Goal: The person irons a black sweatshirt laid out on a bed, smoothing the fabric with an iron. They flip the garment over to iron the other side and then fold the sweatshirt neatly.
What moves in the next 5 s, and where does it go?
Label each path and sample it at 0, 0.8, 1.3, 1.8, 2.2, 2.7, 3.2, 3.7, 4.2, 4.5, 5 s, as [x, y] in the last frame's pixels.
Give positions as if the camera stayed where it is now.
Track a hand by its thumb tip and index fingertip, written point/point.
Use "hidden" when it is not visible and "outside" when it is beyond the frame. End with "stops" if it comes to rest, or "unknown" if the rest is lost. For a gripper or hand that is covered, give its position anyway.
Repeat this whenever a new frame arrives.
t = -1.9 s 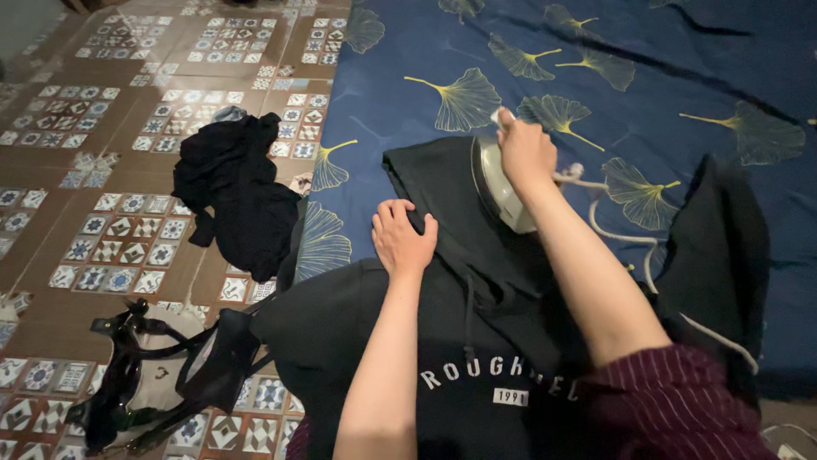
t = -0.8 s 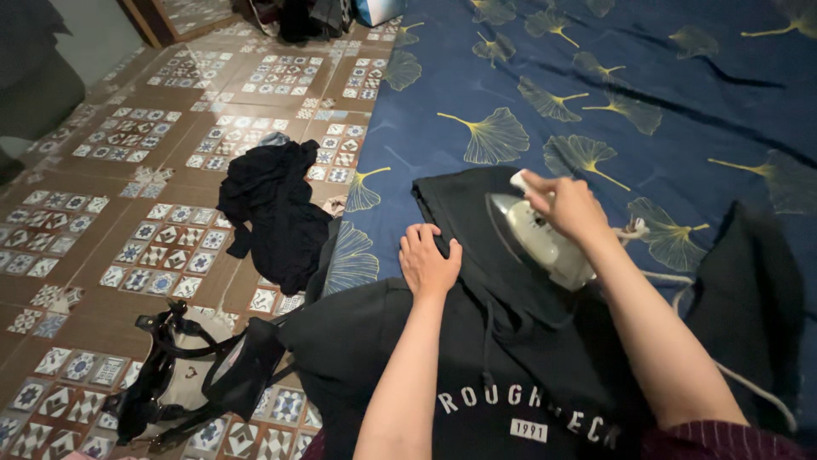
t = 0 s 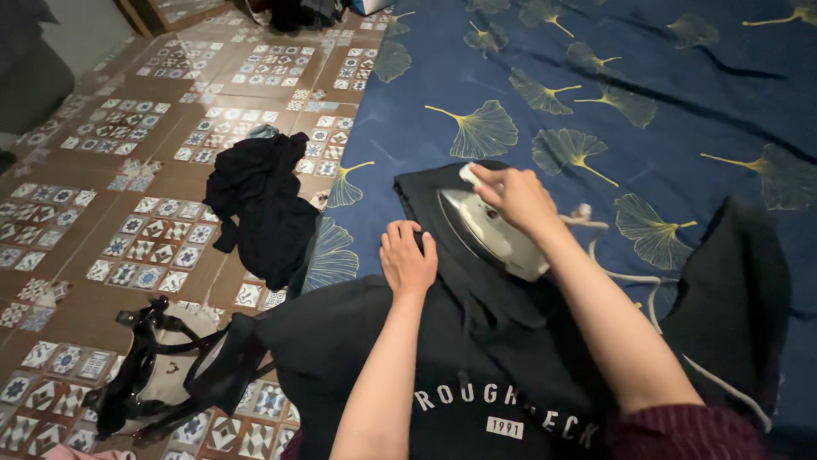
white electric iron: [495, 230] [487, 216] [483, 200] [490, 220] [471, 204] [457, 221] [472, 245] [470, 208] [493, 200] [523, 207] [563, 246]
left hand: [427, 235]/[416, 229] [428, 229]/[420, 220] [430, 224]/[421, 216] [424, 222]/[416, 219] [416, 220]/[411, 216] [398, 219]/[385, 207] [390, 220]/[374, 211] [448, 224]/[426, 192] [461, 243]/[458, 211] [460, 239]/[458, 209] [502, 267]/[480, 227]
right hand: [476, 190]/[473, 164] [475, 176]/[473, 151] [470, 166]/[467, 142] [473, 192]/[466, 166] [454, 169]/[450, 145] [439, 186]/[434, 160] [455, 221]/[443, 193] [461, 167]/[460, 141] [486, 160]/[488, 136] [519, 162]/[523, 139] [558, 199]/[565, 172]

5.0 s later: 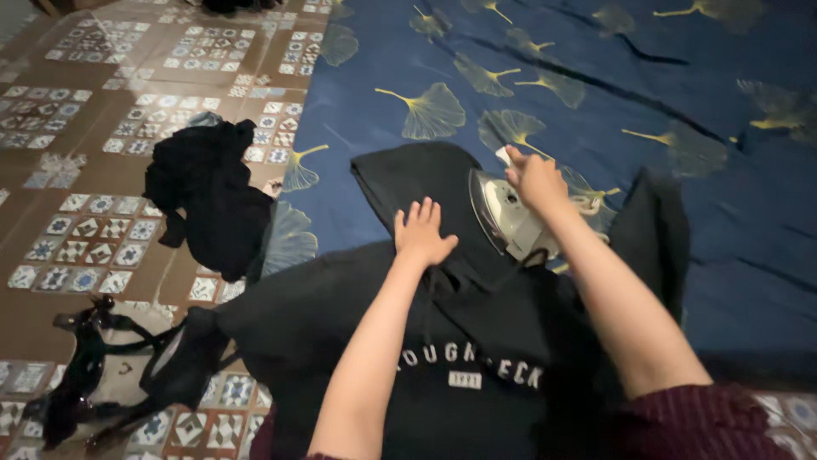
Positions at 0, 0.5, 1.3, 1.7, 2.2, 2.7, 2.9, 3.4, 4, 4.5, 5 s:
black hooded sweatshirt: [460, 326] [467, 337] [460, 357] [488, 355] [483, 354] [477, 355] [477, 354] [480, 356] [502, 432] outside outside
white electric iron: [512, 215] [753, 210] [816, 268] [808, 252] [783, 257] [775, 260] [782, 251] outside stops
left hand: [457, 237]/[435, 200] [422, 235]/[386, 203] [384, 276]/[377, 245] [410, 259]/[396, 244] [410, 256]/[396, 246] [406, 262]/[391, 252] [405, 259]/[391, 247] [415, 270]/[401, 251] [373, 279]/[372, 269] [282, 355]/[276, 286] [248, 185]/[247, 170]
right hand: [507, 171]/[512, 144] [784, 211]/[794, 205] [802, 287]/outside [778, 270]/[799, 271] [762, 276]/[787, 274] [726, 278]/[765, 280] [731, 272]/[763, 275] [674, 276]/[680, 257] [554, 316]/[561, 313] [635, 288]/[621, 245] [738, 178]/[773, 185]

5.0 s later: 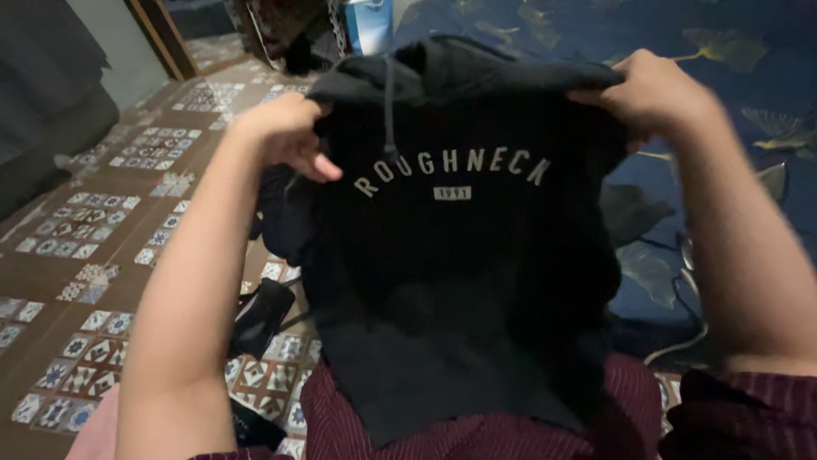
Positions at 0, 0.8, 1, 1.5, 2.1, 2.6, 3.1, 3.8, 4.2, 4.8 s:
black hooded sweatshirt: [453, 230] outside outside [450, 188] [462, 211] [462, 218] [463, 209] [465, 208] [470, 208] [454, 210]
left hand: [318, 112]/[316, 116] outside [403, 8]/outside [373, 218]/[339, 187] [414, 279]/[366, 244] [425, 295]/[421, 284] [377, 217]/[330, 205] [335, 239]/[319, 210] [370, 173]/[339, 157] [310, 144]/[311, 134]
right hand: [581, 100]/[611, 108] outside outside/[657, 24] [535, 240]/[536, 222] [558, 266]/[604, 239] [529, 288]/[532, 263] [596, 237]/[606, 227] [618, 239]/[638, 217] [616, 189]/[618, 177] [575, 175]/[590, 175]

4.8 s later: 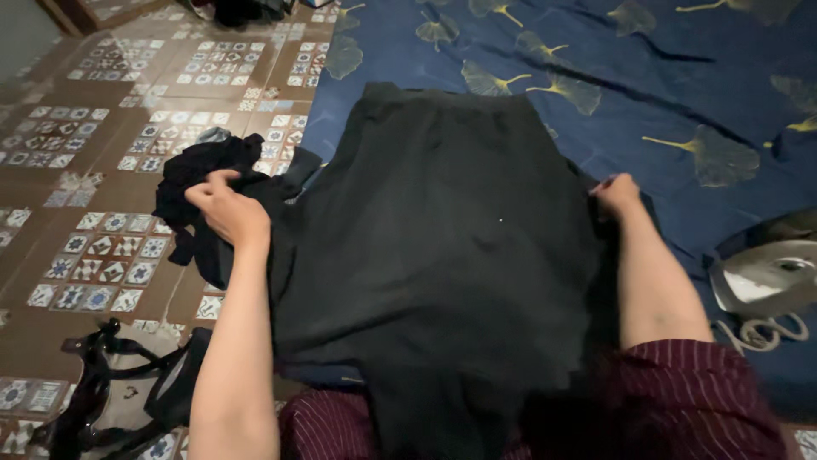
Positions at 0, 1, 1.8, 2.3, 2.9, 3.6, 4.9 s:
black hooded sweatshirt: [440, 256] [443, 257] [444, 292] [444, 287] [440, 259] [447, 256] [448, 267]
left hand: [226, 189]/[226, 174] [351, 244]/[326, 208] [373, 432]/[401, 415] [402, 398]/[410, 375] [365, 280]/[349, 244] [339, 174]/[316, 161] [307, 187]/[289, 189]
right hand: [591, 188]/[608, 185] [573, 222]/[596, 188] [558, 424]/[512, 400] [501, 380]/[488, 356] [517, 267]/[524, 235] [558, 178]/[578, 176] [571, 181]/[587, 178]

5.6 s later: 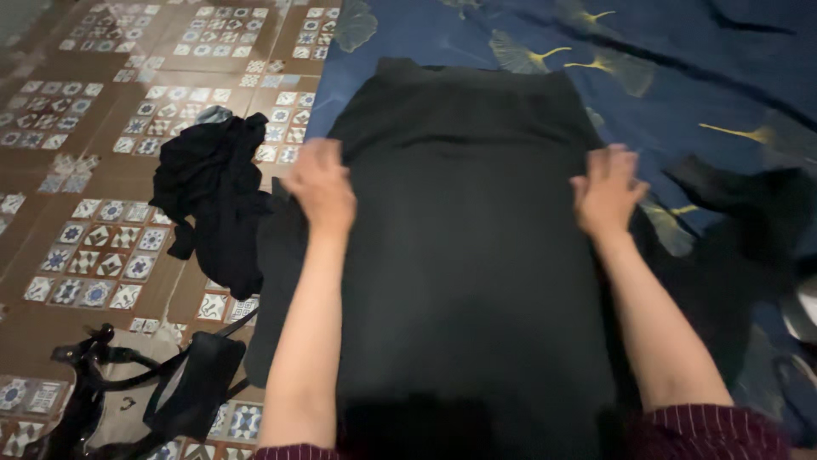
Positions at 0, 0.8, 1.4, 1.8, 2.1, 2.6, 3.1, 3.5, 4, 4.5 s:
black hooded sweatshirt: [466, 262] [447, 242] stops
white electric iron: [802, 304] [802, 304] outside [754, 355] [606, 391] [606, 384] [603, 378] [620, 430] [620, 432] [628, 437]
left hand: [347, 175]/[337, 147] [549, 326]/[529, 274] [561, 376]/[544, 319] [513, 338]/[482, 289] [504, 340]/[477, 290] [512, 321]/[500, 275] [508, 315]/[499, 276] [500, 312]/[495, 276] stops
right hand: [578, 182]/[594, 158] [737, 352]/[743, 336] outside [791, 307]/outside [588, 339]/[605, 285] [605, 333]/[598, 283] [602, 326]/[592, 274] [616, 384]/[608, 331] [615, 388]/[609, 335] [623, 390]/[615, 334]

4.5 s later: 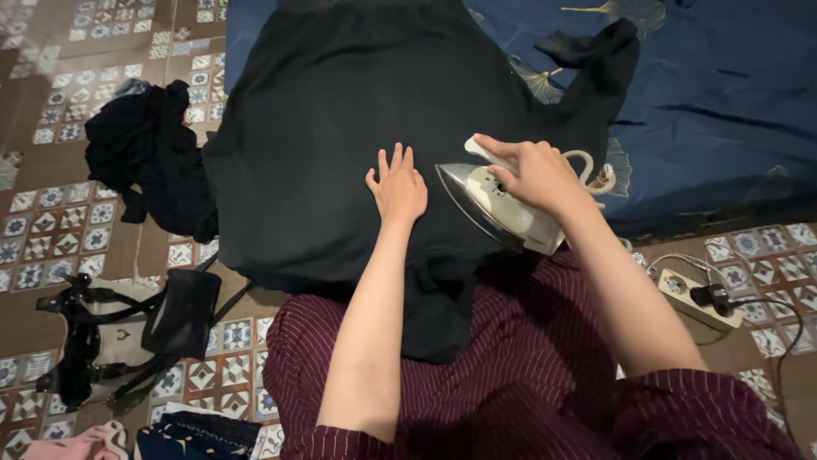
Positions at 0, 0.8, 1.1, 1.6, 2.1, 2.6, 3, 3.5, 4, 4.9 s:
white electric iron: [500, 204] [500, 194] [497, 194] [496, 192] [496, 191] [496, 190] [494, 185] [495, 186] [494, 184] [491, 178]
right hand: [490, 172]/[476, 134] [487, 160]/[476, 123] [485, 161]/[471, 124] [483, 159]/[471, 122] [483, 158]/[468, 120] [484, 155]/[470, 117] [485, 150]/[474, 112] [484, 149]/[472, 111] [483, 146]/[469, 108] [481, 141]/[469, 105]

